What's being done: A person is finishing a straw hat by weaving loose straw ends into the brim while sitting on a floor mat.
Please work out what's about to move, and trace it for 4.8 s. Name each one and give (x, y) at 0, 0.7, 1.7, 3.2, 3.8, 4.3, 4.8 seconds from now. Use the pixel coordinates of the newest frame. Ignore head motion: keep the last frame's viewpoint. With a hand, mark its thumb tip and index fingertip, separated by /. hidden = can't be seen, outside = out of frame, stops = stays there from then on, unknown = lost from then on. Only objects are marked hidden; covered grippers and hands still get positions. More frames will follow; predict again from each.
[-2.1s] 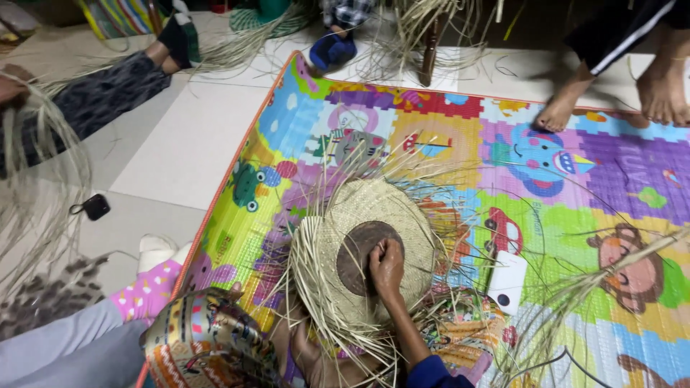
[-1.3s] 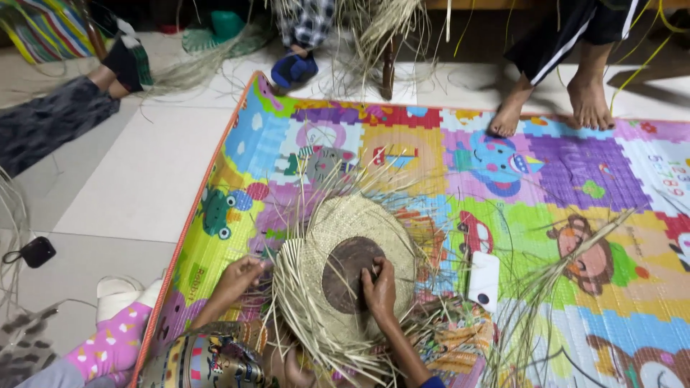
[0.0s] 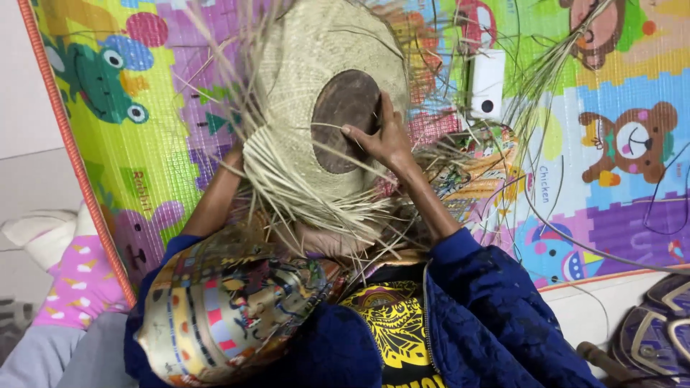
woven straw hat: (329, 113) (327, 119) (329, 141) (364, 142) (358, 139) stops
left hand: (280, 91)/(291, 72) (229, 155)/(246, 140) (189, 123)/(190, 103) (278, 176)/(263, 178) (292, 162)/(272, 179) (290, 179)/(284, 177) (281, 175)/(263, 172)
right hand: (334, 129)/(377, 89) (336, 144)/(375, 102) (361, 139)/(380, 113) (294, 220)/(297, 214) (294, 226)/(297, 220) (293, 195)/(286, 175) (289, 185)/(288, 176)

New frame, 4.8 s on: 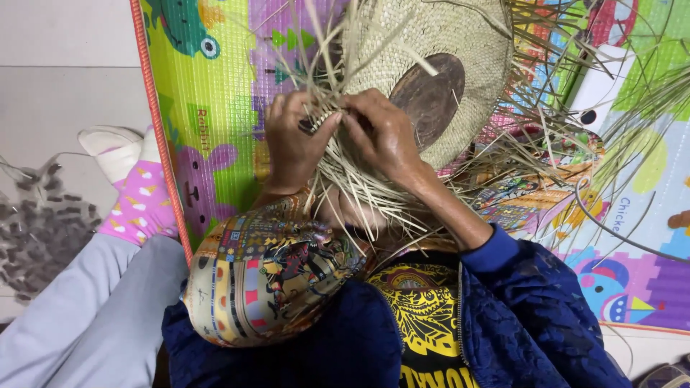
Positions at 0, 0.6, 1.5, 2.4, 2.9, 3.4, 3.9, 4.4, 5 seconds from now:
left hand: (334, 112)/(317, 105) (317, 108)/(311, 86) (317, 114)/(315, 118) (322, 110)/(325, 98) (313, 100)/(307, 97) (317, 97)/(319, 88) (317, 97)/(314, 86) (318, 105)/(313, 89) (323, 101)/(320, 95)
right hand: (341, 121)/(342, 112) (345, 105)/(340, 91) (282, 170)/(265, 143) (336, 90)/(334, 90) (335, 93)/(335, 91) (343, 84)/(342, 83) (340, 96)/(337, 89) (342, 87)/(336, 83) (324, 96)/(330, 97)

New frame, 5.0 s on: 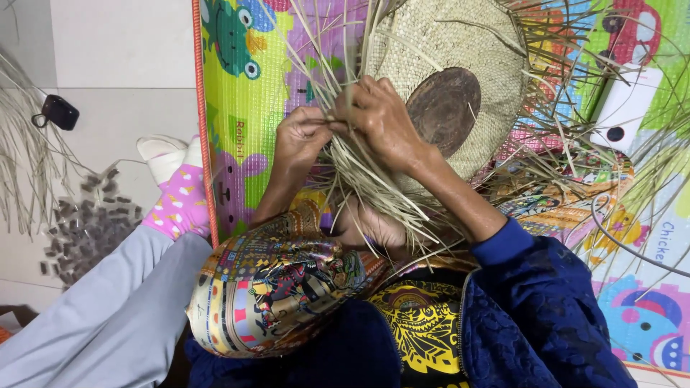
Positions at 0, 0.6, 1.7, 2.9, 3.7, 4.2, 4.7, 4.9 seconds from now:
left hand: (332, 126)/(330, 120) (329, 128)/(330, 116) (335, 128)/(333, 119) (335, 127)/(334, 134) (336, 122)/(340, 127) (339, 123)/(345, 129) (340, 121)/(337, 113) (339, 115)/(337, 122)
right hand: (334, 121)/(340, 121) (342, 145)/(347, 142) (336, 112)/(333, 110) (330, 111)/(328, 107) (346, 122)/(348, 121) (341, 114)/(336, 114) (340, 128)/(345, 126) (353, 138)/(351, 138)

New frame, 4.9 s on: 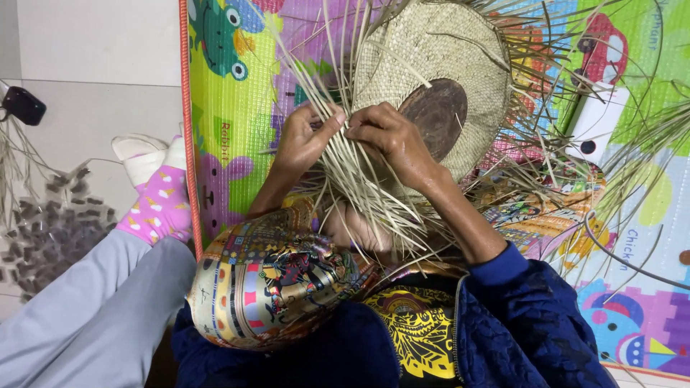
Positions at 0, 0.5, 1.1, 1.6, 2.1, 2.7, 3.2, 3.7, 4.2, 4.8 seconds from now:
woven straw hat: (429, 99) (424, 100) (426, 98) (430, 98) (431, 99) (430, 102) (432, 105) (433, 104) (438, 109) (436, 112)
left hand: (343, 116)/(341, 123) (341, 127)/(343, 115) (342, 121)/(320, 137) (344, 122)/(323, 128) (347, 122)/(350, 118) (339, 122)/(333, 125) (338, 126)/(334, 122) (350, 117)/(343, 104) (332, 127)/(328, 117) (328, 138)/(332, 132)
right hand: (354, 139)/(352, 139) (340, 105)/(344, 104) (355, 136)/(349, 136) (356, 90)/(356, 84) (351, 104)/(353, 101) (359, 161)/(354, 157) (358, 140)/(355, 116) (358, 125)/(354, 111) (291, 179)/(292, 172) (288, 199)/(273, 168)

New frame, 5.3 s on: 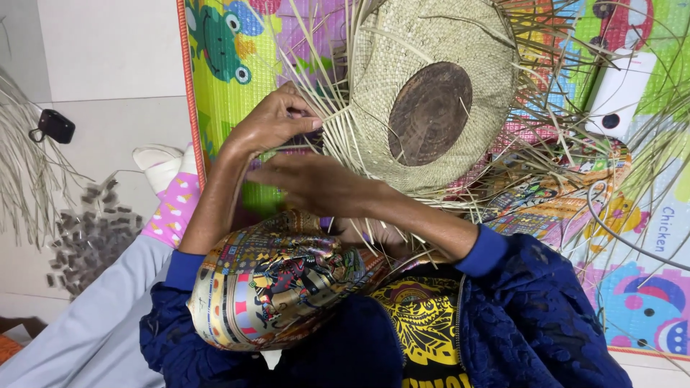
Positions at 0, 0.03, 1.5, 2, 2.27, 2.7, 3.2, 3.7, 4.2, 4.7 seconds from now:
left hand: (318, 127)/(319, 121) (317, 126)/(318, 120) (317, 112)/(311, 102) (320, 116)/(313, 107) (315, 114)/(310, 101) (323, 121)/(318, 112) (322, 116)/(318, 110) (324, 121)/(319, 108) (323, 111)/(322, 108) (329, 116)/(333, 113)
right hand: (291, 192)/(261, 168) (296, 186)/(265, 162) (333, 114)/(332, 104) (311, 121)/(319, 115) (329, 128)/(324, 131) (318, 104)/(317, 94) (334, 112)/(329, 116) (332, 125)/(329, 120) (334, 124)/(336, 121) (321, 91)/(325, 90)

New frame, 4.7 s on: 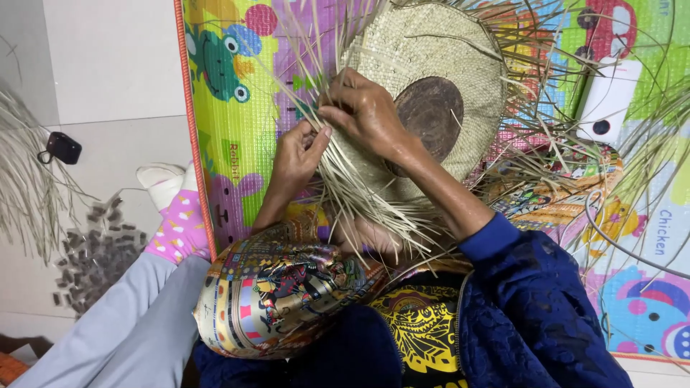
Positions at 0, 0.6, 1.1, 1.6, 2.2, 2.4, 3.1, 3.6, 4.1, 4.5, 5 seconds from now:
left hand: (329, 133)/(333, 130) (324, 132)/(330, 129) (329, 132)/(325, 123) (333, 129)/(326, 138) (334, 127)/(327, 128) (333, 128)/(333, 132) (330, 131)/(330, 127) (332, 128)/(330, 130) (322, 131)/(327, 133) (322, 136)/(318, 131) (332, 129)/(320, 119)
right hand: (322, 110)/(325, 109) (341, 130)/(340, 129) (328, 118)/(330, 106) (336, 117)/(338, 120) (346, 140)/(347, 136) (349, 141)/(346, 136) (347, 129)/(349, 124) (355, 154)/(357, 155) (375, 181)/(359, 180) (340, 147)/(332, 133) (343, 135)/(338, 126)

